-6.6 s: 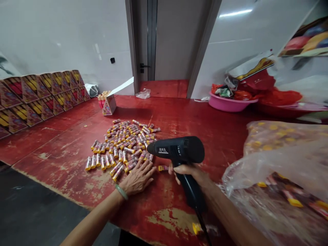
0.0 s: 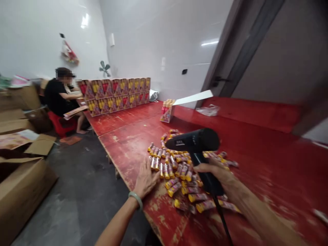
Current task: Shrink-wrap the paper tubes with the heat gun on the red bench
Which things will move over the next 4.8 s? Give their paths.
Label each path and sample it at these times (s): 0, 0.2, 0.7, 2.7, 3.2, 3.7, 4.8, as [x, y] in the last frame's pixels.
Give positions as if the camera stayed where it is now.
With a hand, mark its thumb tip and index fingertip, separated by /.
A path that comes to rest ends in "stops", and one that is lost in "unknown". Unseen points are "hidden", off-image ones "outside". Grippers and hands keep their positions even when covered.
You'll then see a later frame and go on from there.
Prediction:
black heat gun: hidden [208, 131] [224, 133] hidden hidden hidden outside
left hand: [159, 172]/[151, 158] [159, 172]/[151, 158] [158, 170]/[153, 159] outside outside [250, 210]/[265, 209] [230, 244]/[235, 226]

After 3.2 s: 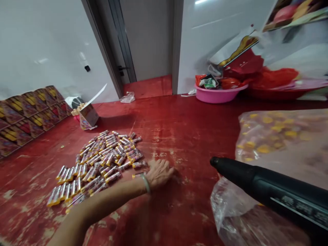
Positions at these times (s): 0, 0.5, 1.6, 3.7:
black heat gun: hidden [204, 185] [138, 205] hidden
left hand: [177, 177]/[174, 167] [136, 180]/[143, 172] [115, 228]/[115, 210] unknown

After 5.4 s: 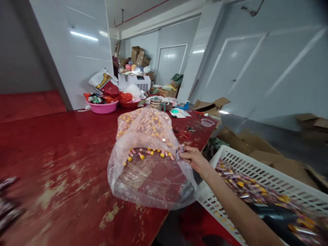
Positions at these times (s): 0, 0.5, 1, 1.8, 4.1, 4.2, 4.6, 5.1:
stack of printed shrink sleeves: [180, 151] [110, 210] stops
right hand: [177, 153]/[179, 154] [100, 206]/[102, 202] outside outside [140, 150]/[144, 147] [134, 151]/[139, 147] unknown

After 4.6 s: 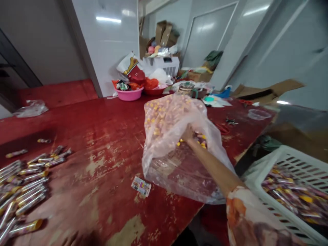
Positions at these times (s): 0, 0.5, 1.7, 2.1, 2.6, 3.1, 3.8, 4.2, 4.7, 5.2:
stack of printed shrink sleeves: [141, 186] [141, 186] [142, 193] [139, 196] [130, 206] [102, 240] outside outside outside outside
pink paper tube with yellow cap: hidden hidden hidden hidden hidden hidden [94, 240] [89, 240] outside outside

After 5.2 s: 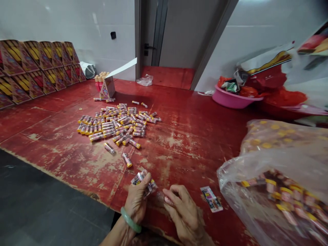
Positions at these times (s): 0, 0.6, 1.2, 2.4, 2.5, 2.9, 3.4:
stack of printed shrink sleeves: [143, 182] [147, 181] [150, 180] [159, 188] [158, 186] [154, 177] [144, 175]
pink paper tube with yellow cap: [168, 200] [171, 198] [165, 192] [170, 187] [169, 185] [161, 170] hidden
left hand: [151, 173]/[148, 176] [156, 174]/[152, 178] [160, 177]/[160, 178] [171, 190]/[174, 194] [170, 188]/[172, 192] [168, 177]/[167, 172] [149, 164]/[150, 167]
right hand: [174, 201]/[164, 191] [171, 198]/[167, 192] [176, 203]/[175, 183] [181, 204]/[174, 198] [180, 202]/[174, 196] [163, 173]/[162, 168] unknown

